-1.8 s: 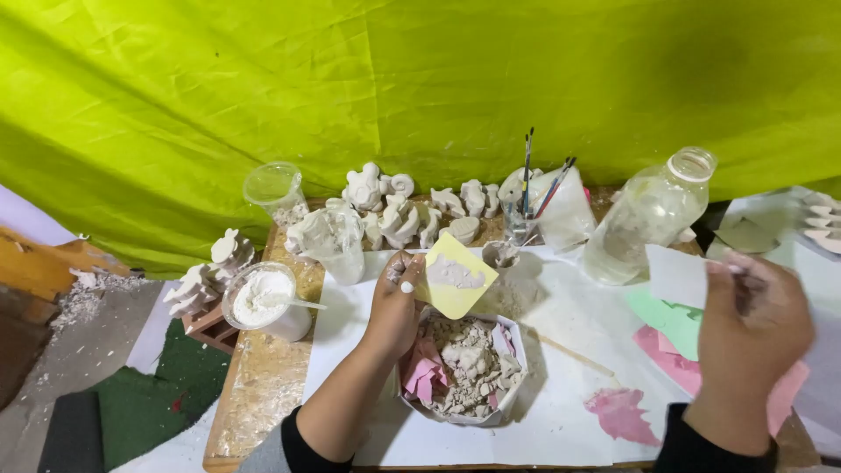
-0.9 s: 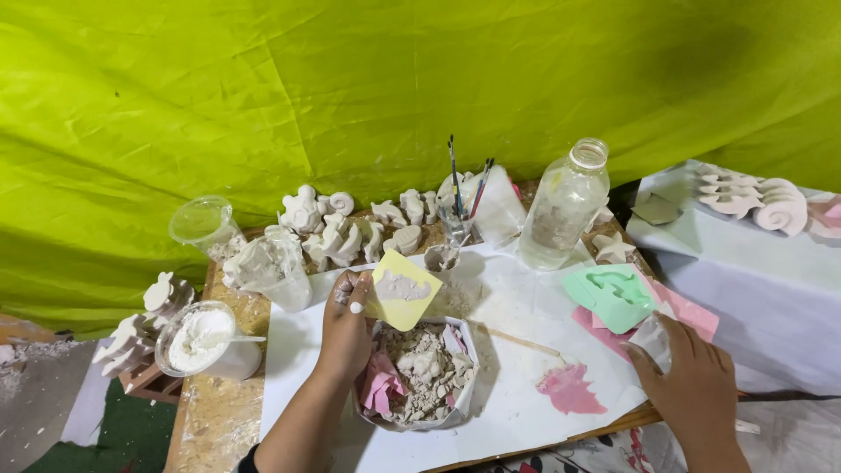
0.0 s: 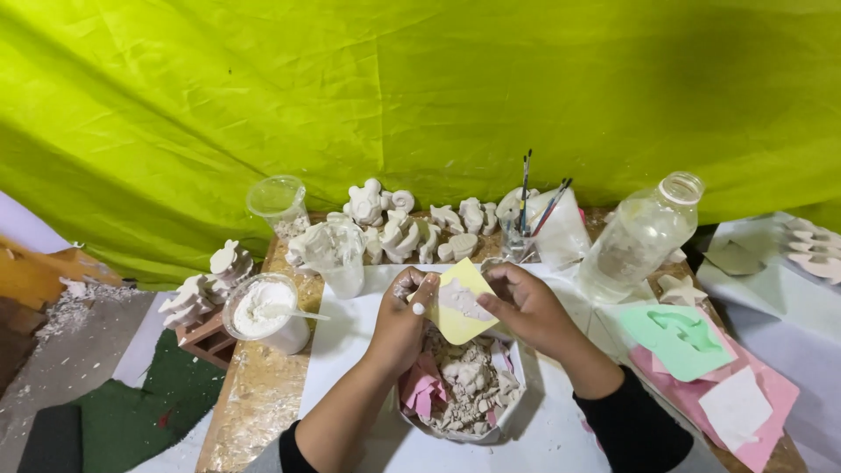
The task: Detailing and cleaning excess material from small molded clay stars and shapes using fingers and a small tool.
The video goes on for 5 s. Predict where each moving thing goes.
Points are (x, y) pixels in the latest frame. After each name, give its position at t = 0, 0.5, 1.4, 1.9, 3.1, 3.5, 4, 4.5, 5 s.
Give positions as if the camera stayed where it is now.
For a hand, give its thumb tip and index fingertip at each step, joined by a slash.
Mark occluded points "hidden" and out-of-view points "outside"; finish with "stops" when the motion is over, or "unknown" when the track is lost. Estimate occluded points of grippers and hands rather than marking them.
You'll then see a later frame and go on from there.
yellow silicone mold: (464, 302) (465, 300) (466, 308) (462, 302) (457, 306) (459, 306) (469, 304) (480, 293) (509, 292)
molded clay dolphin figure: (463, 300) (474, 301) (471, 309) (466, 305) (461, 308) (460, 305) (457, 305) (430, 291) (431, 287)
left hand: (428, 276)/(426, 299) (449, 304)/(445, 295) (436, 301)/(430, 295) (430, 290)/(428, 292) (439, 303)/(427, 286) (436, 299)/(439, 285) (441, 297)/(449, 286) (408, 276)/(431, 270) (405, 274)/(427, 268)
right hand: (479, 300)/(478, 285) (498, 302)/(505, 310) (499, 310)/(502, 315) (496, 304)/(494, 310) (493, 302)/(483, 304) (495, 301)/(489, 302) (504, 296)/(488, 292) (509, 281)/(500, 284) (514, 282)/(535, 266)

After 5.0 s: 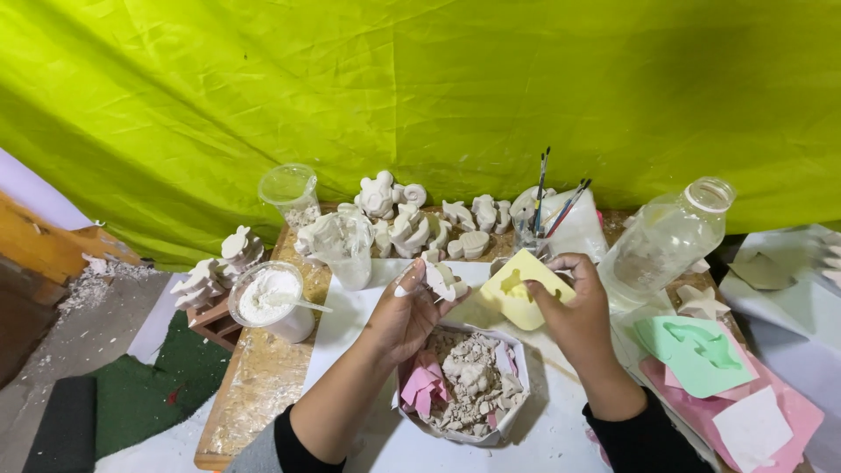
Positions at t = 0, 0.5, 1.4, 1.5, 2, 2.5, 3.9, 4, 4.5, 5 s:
yellow silicone mold: (526, 290) (549, 298) (559, 312) stops
molded clay dolphin figure: (443, 280) (431, 288) (426, 294) (430, 293) (438, 293) (444, 300) (463, 310) (463, 310) (459, 309) (453, 307)
thin wooden stick: (562, 371) (562, 371) (562, 371) (578, 379) (583, 381) (587, 383) (481, 312) (480, 312) (475, 305) (476, 331)
left hand: (416, 266)/(440, 260) (416, 263)/(441, 252) (406, 258)/(446, 261) (408, 259)/(444, 261) (437, 284)/(443, 259) (438, 296)/(455, 263) (456, 303)/(477, 275) (457, 306)/(480, 277) (452, 301)/(472, 273) (449, 296)/(467, 267)
right hand: (531, 278)/(554, 262) (560, 290)/(566, 278) (550, 348)/(562, 343) (551, 364)/(563, 355) (551, 363)/(559, 360) (553, 355)/(563, 357) (494, 338)/(481, 324) (499, 332)/(490, 318) (503, 331)/(482, 312) (484, 337)/(476, 327)

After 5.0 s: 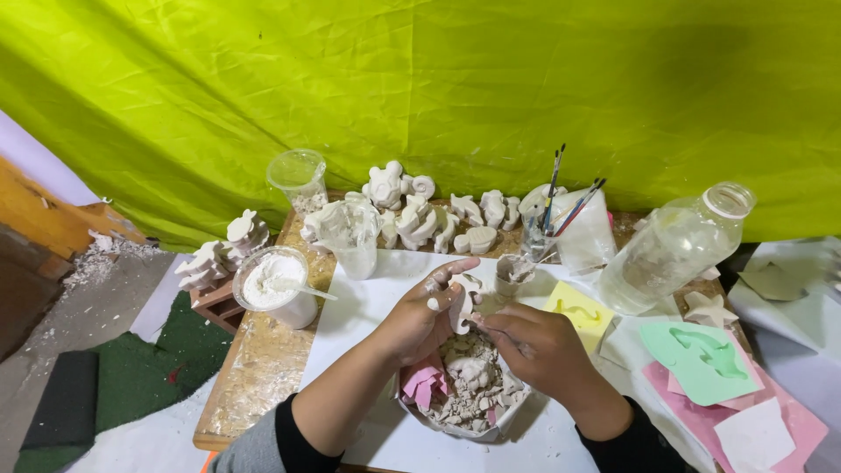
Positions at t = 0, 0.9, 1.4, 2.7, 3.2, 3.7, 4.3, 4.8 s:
thin wooden stick: (491, 328) (502, 326) (498, 328) (487, 314) (479, 321) (471, 346) (474, 344) (494, 326)
left hand: (459, 291)/(478, 263) (448, 273)/(477, 259) (444, 274)/(469, 257) (445, 275)/(490, 273) (442, 273)/(486, 269) (443, 275)/(486, 272) (443, 269)/(489, 271) (451, 277)/(475, 269)
right hand: (493, 335)/(486, 324) (494, 330)/(485, 316) (481, 330)/(478, 317) (504, 332)/(487, 316) (503, 340)/(483, 325) (493, 360)/(473, 348) (498, 360)/(480, 349) (498, 337)/(493, 320)

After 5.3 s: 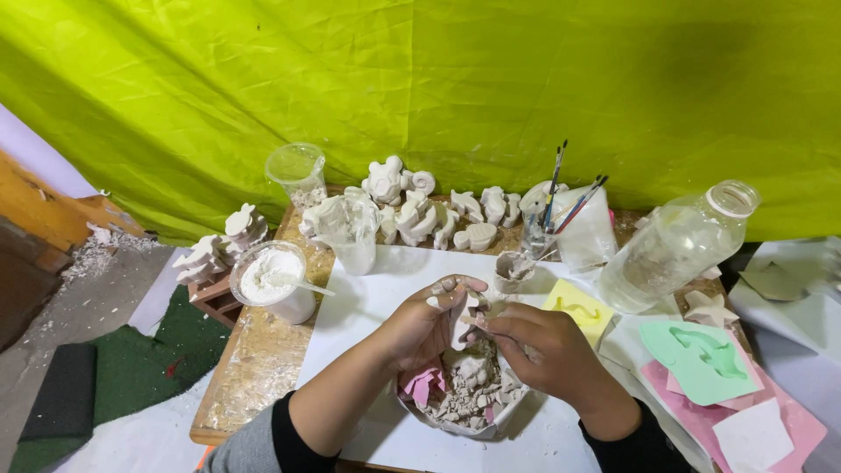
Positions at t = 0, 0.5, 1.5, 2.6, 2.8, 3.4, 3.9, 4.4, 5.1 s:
thin wooden stick: (481, 325) (477, 331) (473, 349) (490, 317) (491, 303) (508, 314) (493, 321) (502, 333) (498, 309)
left hand: (460, 289)/(484, 289) (454, 279)/(477, 278) (472, 301)/(491, 303) (446, 270)/(485, 281) (449, 273)/(485, 278) (472, 327)/(501, 301) (476, 331)/(498, 319) (472, 312)/(493, 302) (470, 297)/(489, 288)
right hand: (497, 341)/(485, 328) (501, 346)/(481, 331) (492, 359)/(483, 348) (498, 333)/(488, 319) (502, 325)/(495, 311) (509, 327)/(506, 316) (509, 335)/(503, 326) (514, 344)/(508, 337) (514, 323)/(510, 314)

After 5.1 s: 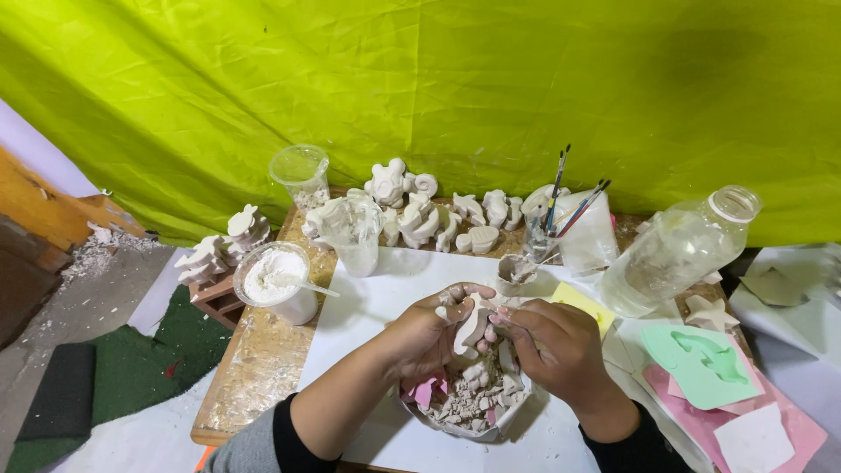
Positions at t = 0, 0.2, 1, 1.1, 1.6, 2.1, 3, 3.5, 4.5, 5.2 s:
molded clay dolphin figure: (470, 325) (471, 323) (479, 306) (480, 306) (478, 307) (477, 316) (466, 304) (470, 305) (460, 307) (460, 308)
thin wooden stick: (499, 313) (492, 309) (510, 310) (510, 310) (510, 307) (504, 311) (518, 312) (512, 310) (475, 307) (475, 311)
left hand: (471, 300)/(490, 292) (470, 301)/(489, 293) (473, 322)/(489, 282) (476, 319)/(489, 276) (476, 322)/(494, 282) (473, 314)/(489, 281) (472, 307)/(472, 264) (475, 316)/(476, 280) (458, 291)/(480, 271) (457, 287)/(480, 274)
right hand: (515, 327)/(512, 318) (508, 329)/(500, 315) (507, 318)/(507, 305) (508, 317)/(508, 304) (508, 317)/(509, 303) (510, 327)/(507, 314) (507, 320)/(518, 296) (494, 324)/(490, 322) (506, 327)/(489, 306) (490, 329)/(484, 313)

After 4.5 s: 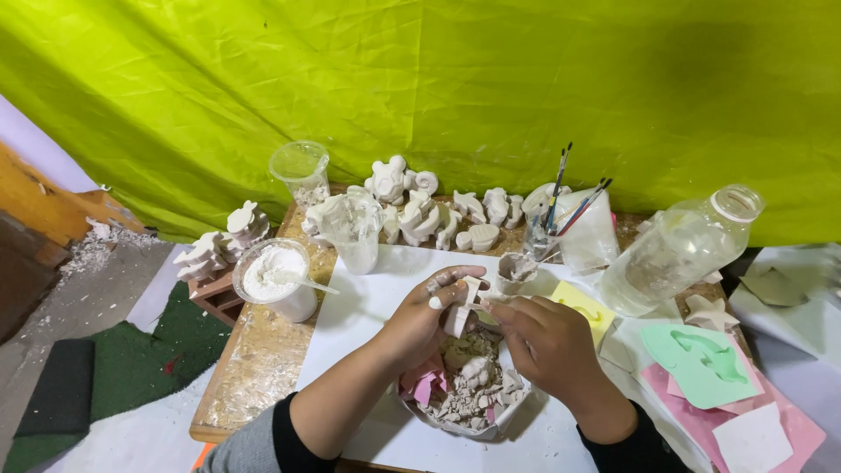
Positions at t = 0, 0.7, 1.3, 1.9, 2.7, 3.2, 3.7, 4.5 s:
molded clay dolphin figure: (463, 306) (463, 306) (462, 308) (465, 310) (464, 313) (467, 321) stops
thin wooden stick: (478, 306) (478, 310) (485, 317) (475, 331) (470, 327) (470, 336) (461, 352) (477, 342)
left hand: (461, 290)/(484, 270) (460, 285)/(484, 273) (458, 287)/(482, 275) (458, 288)/(486, 277) (458, 292)/(483, 288) (463, 301)/(491, 298) stops
right hand: (509, 326)/(492, 305) (493, 328)/(487, 312) (488, 331)/(478, 319) (484, 343)/(471, 325) (487, 345)/(472, 326) (490, 354)/(468, 336) (483, 364)/(470, 353) (496, 358)/(479, 342)

